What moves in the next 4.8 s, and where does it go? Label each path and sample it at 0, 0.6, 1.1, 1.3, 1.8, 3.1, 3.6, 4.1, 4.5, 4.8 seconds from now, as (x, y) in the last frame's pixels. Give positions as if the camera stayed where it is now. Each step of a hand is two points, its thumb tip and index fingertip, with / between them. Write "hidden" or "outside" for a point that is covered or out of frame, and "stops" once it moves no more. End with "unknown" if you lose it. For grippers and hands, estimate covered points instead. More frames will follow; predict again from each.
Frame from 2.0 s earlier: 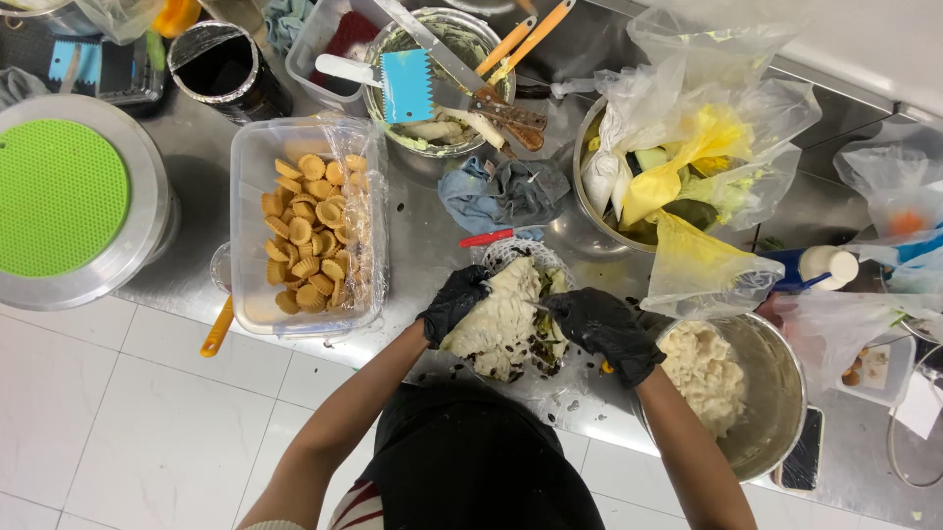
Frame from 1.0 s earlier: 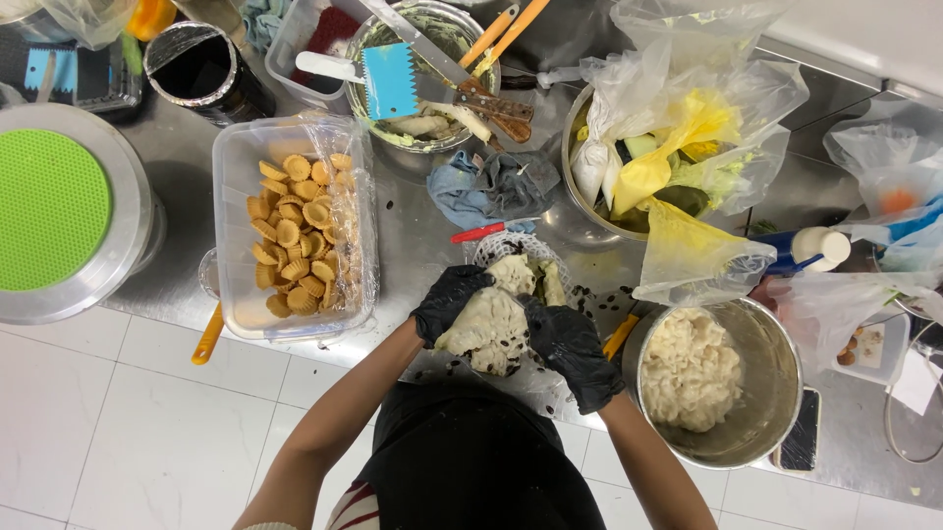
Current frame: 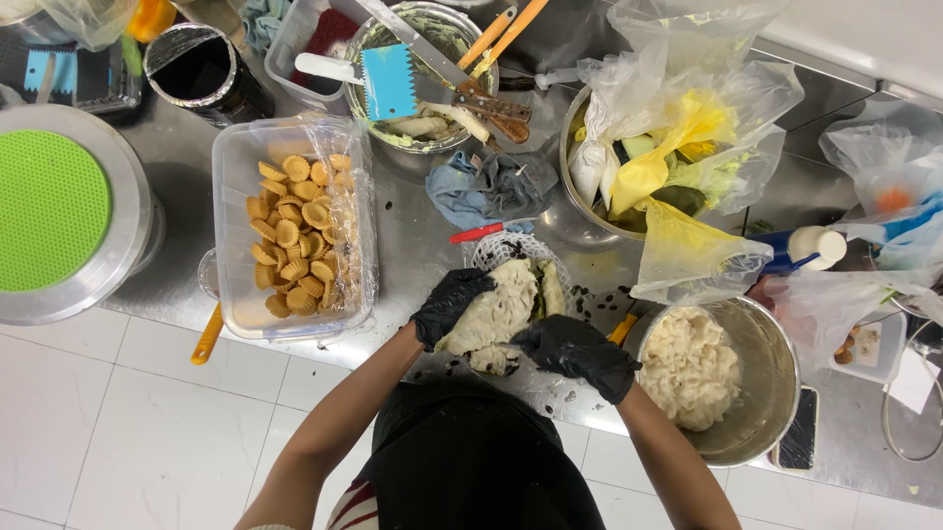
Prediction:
small metal utensil: (507, 344) (524, 311) (524, 297) (521, 292) (521, 316) (528, 290) (533, 292) (533, 291) (535, 309) (536, 351)
right hand: (532, 351)/(520, 337) (548, 323)/(535, 312) (547, 315)/(533, 293) (543, 319)/(527, 285) (539, 331)/(525, 310) (549, 311)/(537, 287) (555, 311)/(542, 298) (554, 310)/(538, 290) (562, 332)/(546, 312) (569, 339)/(554, 336)

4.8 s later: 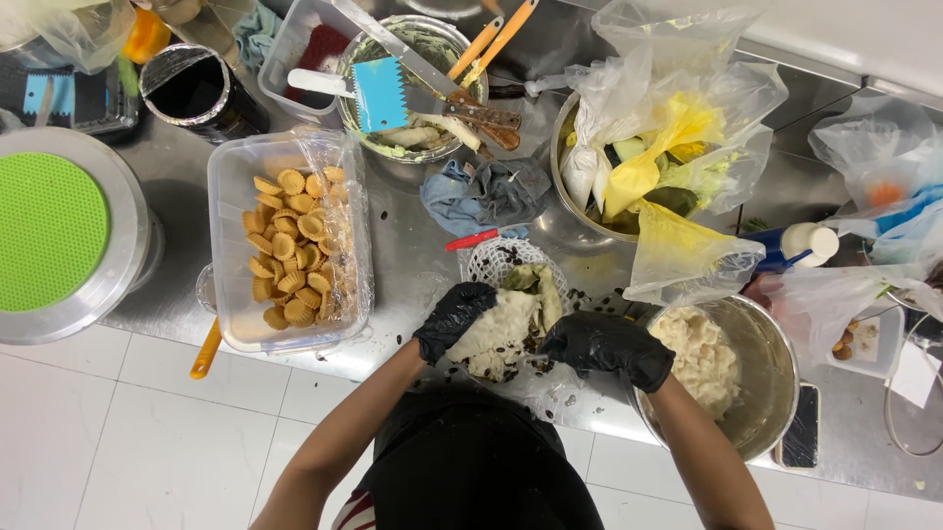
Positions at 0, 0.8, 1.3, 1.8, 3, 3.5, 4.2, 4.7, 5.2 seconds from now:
small metal utensil: (536, 355) (537, 301) (542, 305) (529, 341) (534, 301) (536, 294) (540, 298) (538, 305) (539, 314)
left hand: (492, 299)/(497, 296) (510, 287)/(506, 277) (510, 288)/(506, 285) (504, 286)/(498, 289) (502, 290)/(501, 290) (506, 287)/(507, 291) (506, 296)/(503, 287) stops
right hand: (568, 341)/(553, 339) (560, 324)/(548, 296) (558, 316)/(539, 305) (554, 348)/(538, 334) (559, 313)/(540, 300) (578, 301)/(552, 293) (566, 320)/(551, 301) (564, 323)/(552, 305) (571, 335)/(555, 313)

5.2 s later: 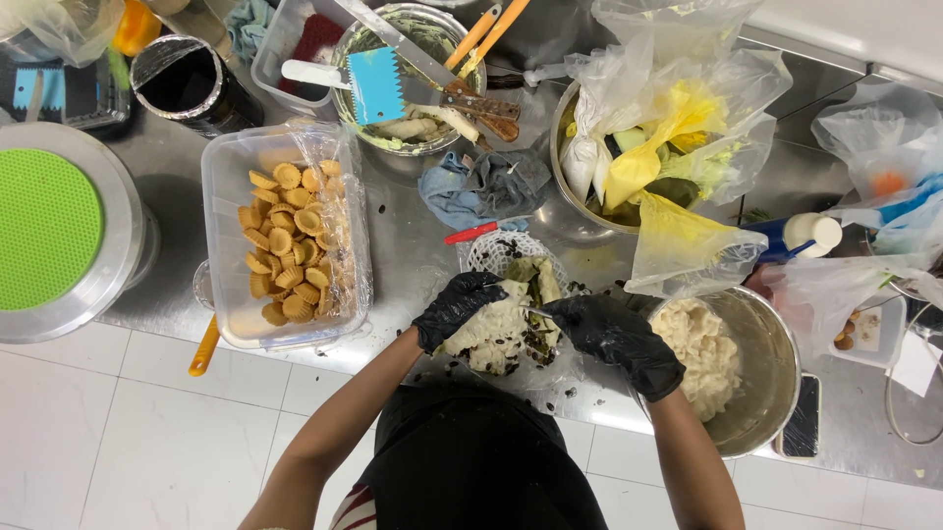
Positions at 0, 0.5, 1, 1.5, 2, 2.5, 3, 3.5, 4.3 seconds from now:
small metal utensil: (536, 311) (530, 316) (536, 295) (532, 313) (531, 301) (527, 309) (525, 352) (530, 308) (530, 305)
left hand: (501, 296)/(501, 288) (501, 295)/(503, 289) (495, 288)/(499, 286) (497, 277)/(501, 277) (503, 276)/(495, 276) (495, 280)/(490, 287) (499, 299)/(493, 291) (493, 284)/(489, 280) (498, 290)/(495, 268)
right hand: (568, 331)/(552, 310) (555, 328)/(543, 317) (561, 309)/(549, 295) (555, 327)/(539, 308) (545, 328)/(541, 303) (536, 342)/(533, 310) (548, 364)/(532, 346) (545, 334)/(540, 313) (550, 338)/(542, 310)

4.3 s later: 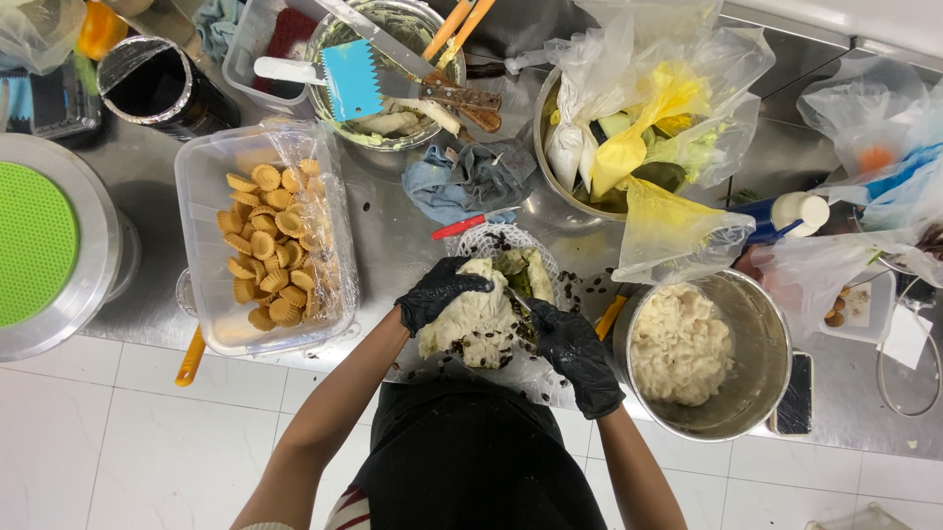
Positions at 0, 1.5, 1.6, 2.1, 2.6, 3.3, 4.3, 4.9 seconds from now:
small metal utensil: (520, 299) (506, 318) (516, 306) (516, 311) (504, 319) (499, 348) (511, 306) (509, 308)
left hand: (488, 284)/(484, 262) (481, 276)/(484, 266) (482, 275)/(481, 263) (481, 270)/(485, 260) (482, 267)/(485, 262) stops
right hand: (541, 331)/(532, 303) (519, 339)/(506, 321) (533, 336)/(519, 311) (529, 332)/(522, 311) (519, 341)/(506, 324) (519, 354)/(499, 341) (521, 319)/(517, 308) (521, 323)/(515, 313)

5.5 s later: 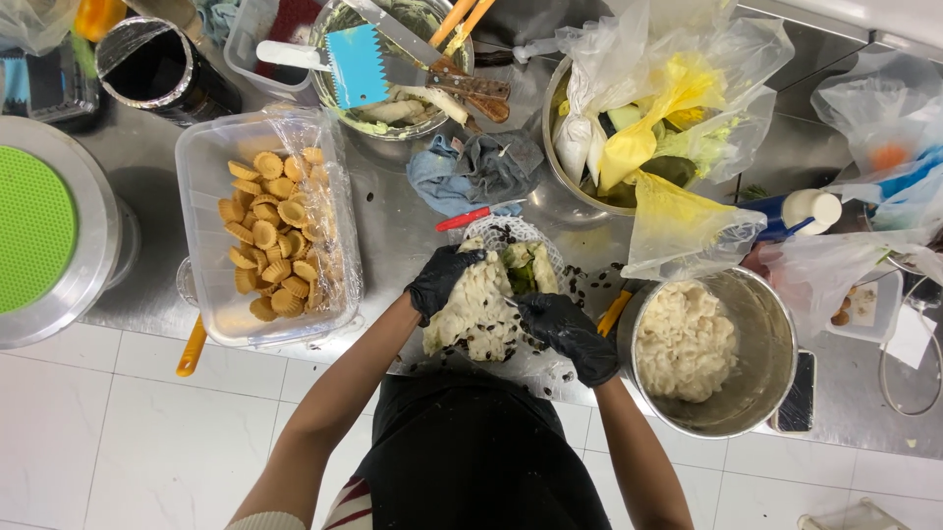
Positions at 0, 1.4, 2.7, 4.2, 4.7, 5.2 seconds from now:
large piece of white fruit pulp with black seeds: (474, 305) (475, 300) (479, 290) (481, 283) stops
small metal utensil: (511, 300) (504, 302) (500, 316) (517, 317) (518, 328) (524, 315)
left hand: (480, 254)/(482, 254) (485, 245)/(484, 255) (466, 293)/(467, 276) (469, 325)/(477, 304) (476, 324)/(481, 310) (498, 311)/(510, 310)
right hand: (521, 314)/(509, 300) (521, 329)/(517, 316) (512, 333)/(502, 315) (528, 342)/(526, 323) (528, 350)/(527, 328) (535, 344)/(529, 326)

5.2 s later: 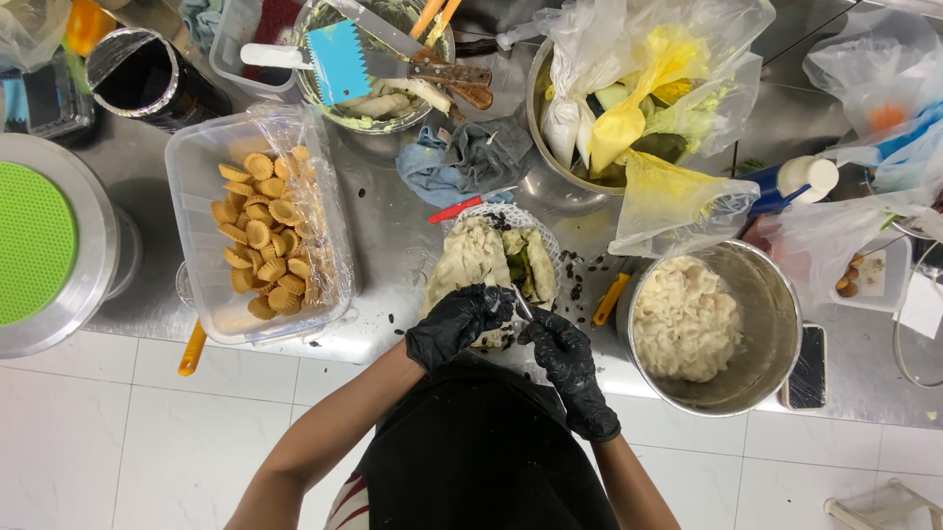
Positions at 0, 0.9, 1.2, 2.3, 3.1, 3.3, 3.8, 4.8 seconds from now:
small metal utensil: (522, 302) (580, 294) (563, 307) (542, 312) (472, 306) hidden hidden (463, 309)
left hand: (495, 300)/(507, 298) (558, 301)/(566, 293) (561, 289)/(569, 276) (457, 285)/(459, 266) (443, 305)/(447, 278) (446, 305)/(443, 283) (450, 311)/(452, 294) (446, 312)/(451, 293)
right hand: (534, 331)/(527, 313) (566, 320)/(574, 310) (550, 324)/(554, 312) (550, 335)/(550, 311) (487, 317)/(487, 314) (469, 302)/(469, 295) (482, 301)/(479, 293) (491, 309)/(476, 306)

